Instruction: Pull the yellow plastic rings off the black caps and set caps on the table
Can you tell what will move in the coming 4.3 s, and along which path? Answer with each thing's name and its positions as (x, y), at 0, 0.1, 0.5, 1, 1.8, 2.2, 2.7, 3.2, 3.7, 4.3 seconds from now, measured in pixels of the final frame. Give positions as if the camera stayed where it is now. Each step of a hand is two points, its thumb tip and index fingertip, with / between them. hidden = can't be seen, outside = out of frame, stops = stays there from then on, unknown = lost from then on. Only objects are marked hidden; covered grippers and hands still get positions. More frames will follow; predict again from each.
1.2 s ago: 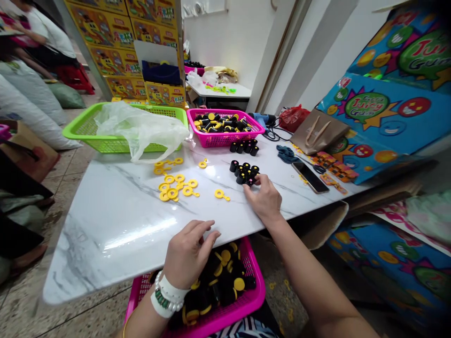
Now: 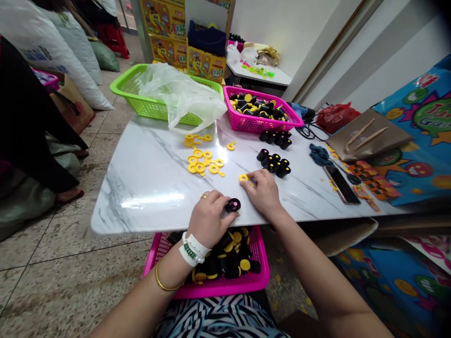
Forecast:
yellow plastic ring with tab: (243, 178) (243, 182) (236, 205) (232, 203) (236, 204) stops
right hand: (244, 180)/(248, 178) (243, 184)/(247, 182) (236, 202)/(236, 198) (232, 200)/(237, 202) (235, 197)/(242, 200) (241, 197)/(248, 201) (238, 199)/(244, 202) (237, 197)/(243, 200) (232, 196)/(241, 201) (231, 208)/(235, 203)

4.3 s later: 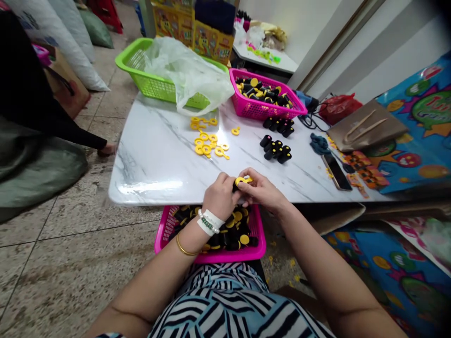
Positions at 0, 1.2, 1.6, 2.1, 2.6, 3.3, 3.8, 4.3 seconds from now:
left hand: (240, 189)/(237, 183) (242, 190)/(237, 185) (244, 187)/(240, 178) (243, 187)/(239, 180) (236, 189)/(235, 187) (218, 229)/(222, 209) (255, 147)/(253, 142) (270, 164)/(274, 123)
right hand: (237, 182)/(240, 180) (236, 178)/(242, 179) (248, 169)/(246, 179) (240, 177)/(242, 179) (238, 183)/(240, 183) (240, 195)/(235, 199) (243, 168)/(242, 166) (269, 157)/(288, 132)

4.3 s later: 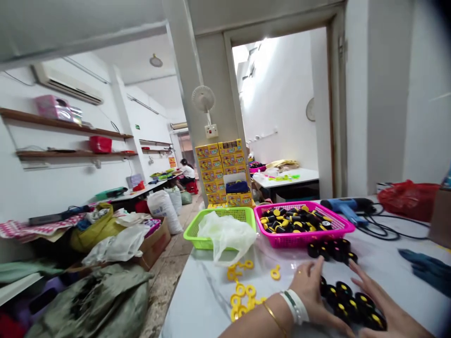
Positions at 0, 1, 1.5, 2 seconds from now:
cluster of black caps: (351, 304) (318, 334) stops
black cap with pink center: (322, 284) (294, 317) (285, 307) (285, 307)
left hand: outside/(322, 259) outside/(294, 290) outside/(273, 309) unknown
right hand: (361, 321)/(356, 268) (324, 299)/(311, 274) (332, 290)/(324, 287) (377, 308)/(370, 308)

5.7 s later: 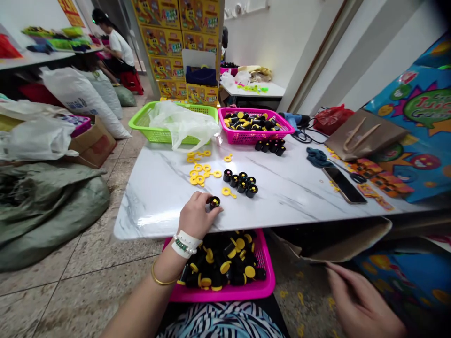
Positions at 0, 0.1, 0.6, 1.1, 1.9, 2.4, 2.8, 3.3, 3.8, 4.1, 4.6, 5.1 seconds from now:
yellow plastic ring with tab: (227, 192) (227, 192) (227, 192) (217, 204) (206, 211) (209, 211) (208, 212) (208, 212) (204, 213) (205, 213) (204, 216) (213, 243)
black cap with yellow center: (214, 202) (214, 203) (200, 210) (199, 213) (196, 215) (201, 216) (198, 215) (202, 215) (199, 215) (200, 216) (196, 219) (207, 247)
left hand: (220, 207)/(214, 199) (217, 211)/(213, 203) (206, 218)/(200, 205) (204, 219)/(201, 210) (195, 205)/(198, 224) (203, 219)/(210, 210) (201, 219)/(209, 216) (199, 213)/(204, 203) (204, 217)/(204, 207) (206, 219)/(206, 206) (204, 220)/(205, 209) (213, 247)/(208, 241)
right hand: (334, 280)/(329, 268) (266, 249)/(262, 234) (219, 208)/(225, 194) (210, 206)/(213, 202) (197, 218)/(195, 208) (201, 217)/(199, 207) (202, 218)/(199, 208) (202, 217)/(200, 208) (202, 210)/(204, 212) (198, 210)/(208, 211) (194, 211)/(200, 208) (203, 260)/(202, 232)

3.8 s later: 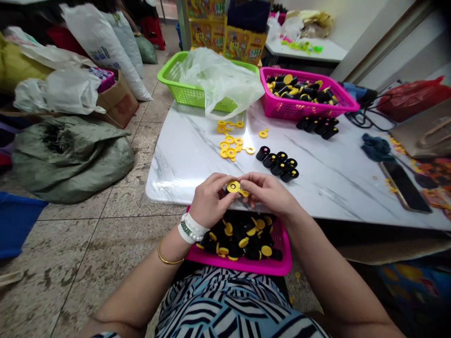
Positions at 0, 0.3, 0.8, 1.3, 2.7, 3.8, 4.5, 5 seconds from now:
yellow plastic ring with tab: (235, 188) (235, 188) (233, 191) (241, 219) hidden hidden hidden hidden
black cap with yellow center: (232, 190) (232, 190) (228, 193) (238, 222) hidden hidden hidden hidden
black cap with pink center: (263, 153) (263, 153) (263, 153) (263, 153) (263, 153) (256, 148) (272, 194) (274, 195)
yellow plastic ring with tab: hidden hidden hidden hidden (239, 202) (310, 201) (283, 193) (282, 192)
left hand: (237, 193)/(239, 181) (238, 195)/(239, 181) (236, 195)/(238, 184) (243, 224)/(238, 217) (230, 196)/(230, 196) (258, 156)/(258, 147) (275, 200)/(276, 191) (278, 200)/(276, 193)
right hand: (238, 185)/(236, 187) (233, 184)/(240, 187) (227, 184)/(232, 181) (234, 234)/(235, 208) (241, 211)/(238, 193) (313, 199)/(307, 189) (284, 188)/(282, 188) (282, 184)/(288, 190)

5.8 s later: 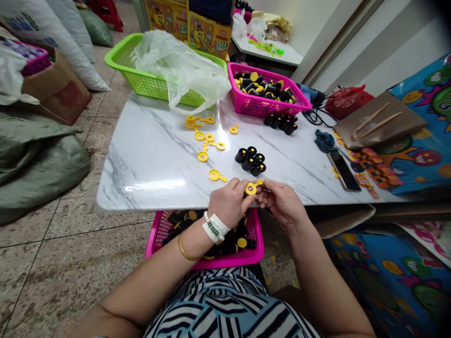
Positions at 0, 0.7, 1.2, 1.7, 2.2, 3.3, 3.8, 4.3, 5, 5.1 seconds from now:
black cap with pink center: (249, 192) (247, 195) (284, 222) (328, 333) (248, 195) (284, 141) hidden hidden hidden hidden
yellow plastic ring with tab: (252, 189) (252, 191) (292, 225) (275, 212) (255, 197) (294, 135) hidden hidden hidden hidden
yellow plastic ring with tab: (216, 176) (216, 176) (216, 176) (216, 176) (214, 188) (212, 192) (234, 201) (254, 196) (251, 203) (251, 204)
black cap with yellow center: (241, 155) (241, 155) (241, 155) (241, 155) (241, 155) (241, 155) (241, 155) (239, 155) (228, 186) (228, 186)
left hand: (256, 198)/(250, 187) (252, 197)/(250, 189) (250, 213)/(252, 194) (225, 199)/(226, 188) (218, 194)/(218, 187) (214, 191)/(216, 185) (238, 204)/(237, 182) (237, 162)/(243, 148) (228, 191)/(230, 180) (228, 191)/(229, 181)
right hand: (264, 181)/(258, 189) (250, 187)/(254, 188) (288, 230)/(290, 230) (332, 324)/(331, 334) (248, 203)/(249, 198) (286, 136)/(285, 141) (247, 214)/(245, 195) (260, 196)/(253, 188) (257, 210)/(250, 199) (256, 205)/(247, 198)

